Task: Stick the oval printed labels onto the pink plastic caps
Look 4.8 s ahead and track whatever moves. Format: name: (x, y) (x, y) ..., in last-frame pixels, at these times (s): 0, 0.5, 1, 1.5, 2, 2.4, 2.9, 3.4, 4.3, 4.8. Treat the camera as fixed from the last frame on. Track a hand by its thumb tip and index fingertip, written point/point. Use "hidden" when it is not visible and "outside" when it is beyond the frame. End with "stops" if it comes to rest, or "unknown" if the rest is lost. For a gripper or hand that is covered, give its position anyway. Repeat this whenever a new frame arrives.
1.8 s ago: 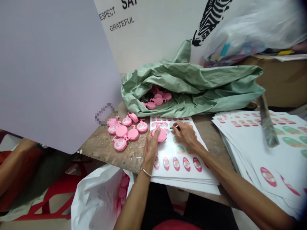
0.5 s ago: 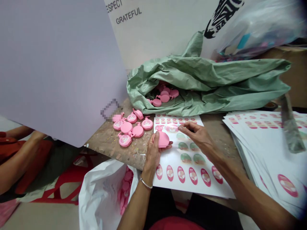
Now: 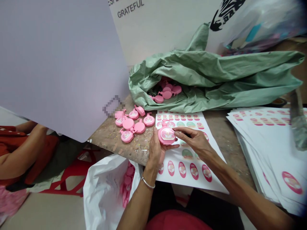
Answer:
pink plastic cap: (166, 135) (166, 135) (167, 135) (166, 135) (166, 135) (167, 139) (136, 116) (139, 117) stops
pink plastic cap: hidden hidden hidden hidden hidden hidden (170, 92) (161, 122) (162, 132) (162, 137)
black pen-shaped tool: (184, 133) (184, 132) (184, 132) (184, 133) (185, 133) (182, 121) (174, 126) (166, 131) (173, 131) (171, 125)
left hand: (155, 126)/(167, 127) (156, 126)/(167, 127) (156, 125)/(168, 127) (154, 124)/(170, 127) (169, 133)/(168, 128) (172, 137)/(169, 130) (135, 116)/(129, 111) (159, 118)/(157, 116) unknown
right hand: (175, 133)/(173, 130) (174, 132)/(173, 130) (173, 132)/(172, 130) (173, 132)/(172, 130) (175, 132)/(175, 126) (170, 124)/(176, 114) (166, 94)/(168, 91) (165, 127)/(165, 124) (171, 131)/(171, 132) (163, 127)/(169, 129)

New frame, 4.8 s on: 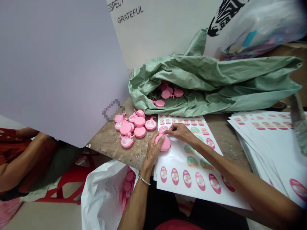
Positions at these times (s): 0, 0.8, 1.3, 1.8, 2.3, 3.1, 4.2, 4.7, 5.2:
pink plastic cap: (164, 142) (166, 143) (166, 144) (166, 143) (166, 143) (166, 144) (154, 144) (135, 127) (136, 130)
pink plastic cap: (160, 103) (160, 103) (160, 103) (160, 103) (160, 103) (160, 103) (160, 103) (159, 116) (158, 136)
black pen-shaped tool: (173, 130) (186, 139) (187, 141) (187, 141) (186, 141) (186, 141) (177, 115) (175, 123) (172, 133)
oval printed label: (164, 130) (166, 141) (166, 143) (166, 142) (166, 142) (165, 143) (155, 142) (135, 126) (136, 129)
left hand: (164, 135)/(164, 132) (155, 131)/(166, 133) (152, 132)/(166, 134) (153, 132)/(167, 133) (152, 132)/(166, 133) (152, 131)/(165, 132) (156, 138)/(157, 138) (138, 132)/(137, 127) (158, 129)/(158, 127)
right hand: (164, 131)/(171, 133) (174, 140)/(170, 137) (173, 142)/(170, 138) (174, 142)/(171, 138) (174, 142)/(171, 138) (173, 142)/(171, 137) (167, 118)/(171, 113) unknown

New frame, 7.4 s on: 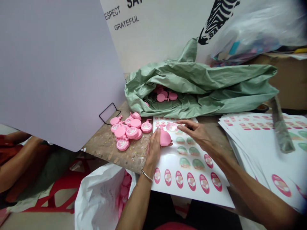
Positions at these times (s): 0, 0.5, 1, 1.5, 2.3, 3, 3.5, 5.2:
pink plastic cap: (164, 138) (166, 140) (166, 139) (165, 139) (166, 139) (171, 143) (142, 138) (141, 141)
pink plastic cap: hidden hidden hidden hidden hidden hidden (160, 97) (156, 143)
black pen-shaped tool: (188, 127) (184, 137) (184, 137) (183, 136) (183, 136) (175, 128) (154, 103) (167, 128)
oval printed label: (172, 127) (166, 139) (165, 138) (165, 138) (166, 138) (171, 141) (142, 138) (141, 140)
left hand: (160, 128)/(164, 130) (154, 128)/(167, 132) (154, 127)/(166, 130) (155, 127)/(167, 130) (155, 127)/(168, 130) (180, 149)/(175, 138) (141, 135)/(138, 132) (159, 137)/(154, 134)
right hand: (179, 126)/(178, 124) (173, 138)/(171, 134) (172, 137)/(171, 134) (172, 137)/(171, 134) (173, 136)/(171, 132) (166, 138)/(173, 117) (152, 105)/(153, 103) (166, 129)/(167, 130)

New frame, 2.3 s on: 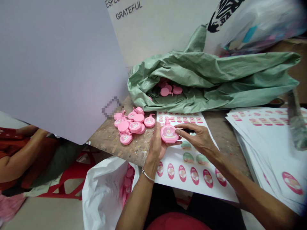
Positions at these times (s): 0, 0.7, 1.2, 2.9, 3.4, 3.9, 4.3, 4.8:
pink plastic cap: (169, 134) (175, 137) (145, 133) (144, 136) stops
pink plastic cap: hidden hidden (164, 91) (159, 137) (160, 136) (162, 137) (164, 138) (165, 139)
black pen-shaped tool: (188, 131) (179, 123) (158, 98) (171, 123) (171, 124) (176, 128) (182, 133) (182, 134)
oval printed label: (169, 132) (175, 136) (145, 133) stops
oval printed label: hidden (162, 126) (162, 126) (162, 126) (162, 126) (165, 116) (165, 137) (165, 138)
left hand: (159, 121)/(172, 124) (184, 144)/(179, 133) (144, 130)/(141, 127) (162, 131)/(158, 129) (164, 132)/(158, 129) unknown
right hand: (177, 131)/(175, 127) (170, 132)/(177, 112) (155, 99)/(157, 97) (170, 124)/(170, 125) (167, 125)/(170, 125) (170, 115)/(171, 116) (171, 136)/(168, 129) (171, 137)/(169, 132)

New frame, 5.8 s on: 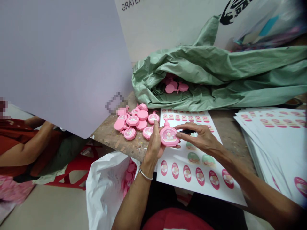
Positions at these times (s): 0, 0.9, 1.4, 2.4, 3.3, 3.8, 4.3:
pink plastic cap: (169, 136) (168, 133) (168, 140) (145, 146) hidden hidden hidden
black pen-shaped tool: (188, 132) (186, 129) (181, 126) (180, 129) stops
oval printed label: (169, 135) (169, 131) (168, 139) (145, 145) hidden hidden hidden
pile of pink plastic caps: (135, 121) (135, 121) (135, 121) (135, 121) (135, 125) (103, 174) (105, 195)
left hand: (156, 120)/(172, 124) (175, 135)/(175, 130) (171, 140)/(173, 134) (149, 138)/(148, 139) (119, 110)/(123, 110) (93, 148)/(107, 151) (113, 132)/(116, 130)
right hand: (176, 134)/(174, 130) (178, 131)/(180, 123) (170, 127)/(172, 126) (182, 125)/(181, 128) (136, 123)/(142, 114) (114, 162)/(113, 152) (135, 122)/(136, 115)

